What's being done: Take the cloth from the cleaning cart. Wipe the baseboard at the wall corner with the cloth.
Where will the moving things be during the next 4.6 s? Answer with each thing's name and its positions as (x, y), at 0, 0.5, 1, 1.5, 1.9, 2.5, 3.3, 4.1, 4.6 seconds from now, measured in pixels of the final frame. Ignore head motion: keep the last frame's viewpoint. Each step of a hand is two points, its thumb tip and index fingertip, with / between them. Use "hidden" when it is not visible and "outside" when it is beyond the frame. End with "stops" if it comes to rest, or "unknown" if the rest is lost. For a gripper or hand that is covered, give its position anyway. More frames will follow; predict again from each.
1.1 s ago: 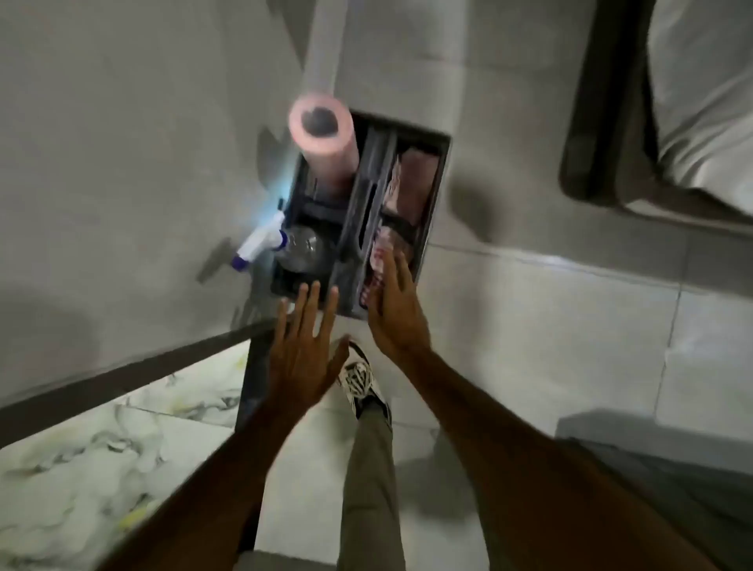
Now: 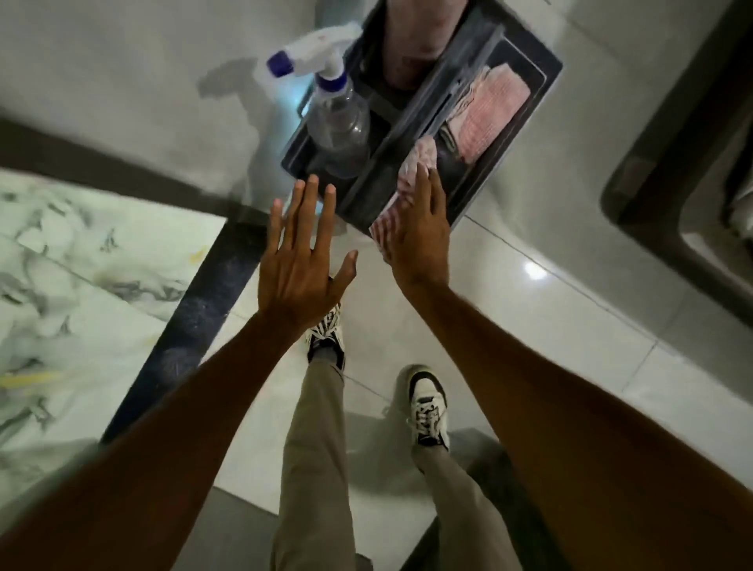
red and white checked cloth: (406, 194) (274, 275) (180, 332) (233, 269) (206, 282) (217, 279) (220, 277) (176, 324) (170, 327)
left hand: (354, 245)/(324, 188) (235, 441)/(184, 407) (206, 417)/(180, 403) (258, 368)/(235, 356) (255, 363)/(232, 350) (247, 360)/(226, 348) (244, 361)/(221, 350) (236, 379)/(211, 376) (226, 405)/(201, 409)

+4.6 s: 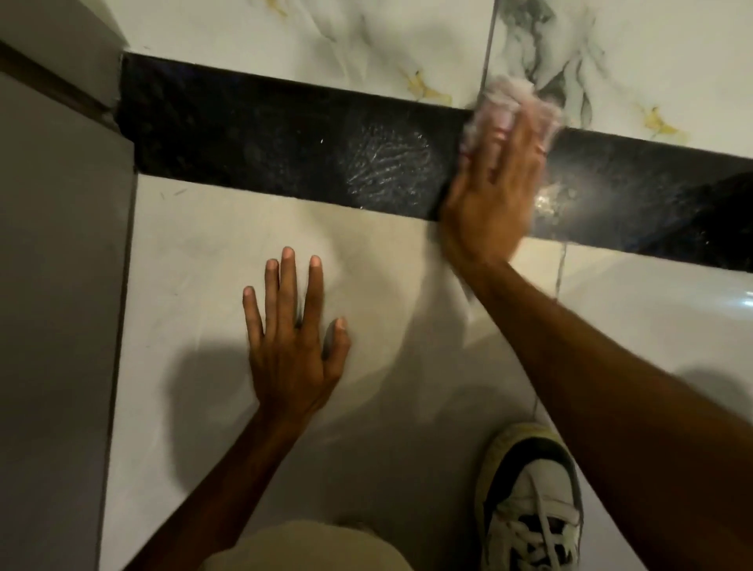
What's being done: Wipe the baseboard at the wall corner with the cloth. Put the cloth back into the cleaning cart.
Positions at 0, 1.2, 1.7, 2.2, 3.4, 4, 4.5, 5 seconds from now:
red and white checked cloth: (511, 122) (301, 96) (317, 100) (306, 122) outside (745, 149) outside hidden
left hand: (337, 313)/(305, 261) (308, 299)/(261, 259) (282, 304)/(232, 269) (285, 307)/(230, 272) (503, 323)/(517, 266) (521, 315)/(537, 255) unknown
right hand: (468, 157)/(507, 112) (286, 144)/(283, 89) (305, 151)/(298, 93) (316, 173)/(298, 122) (718, 205)/outside (685, 170)/(733, 139) outside unknown

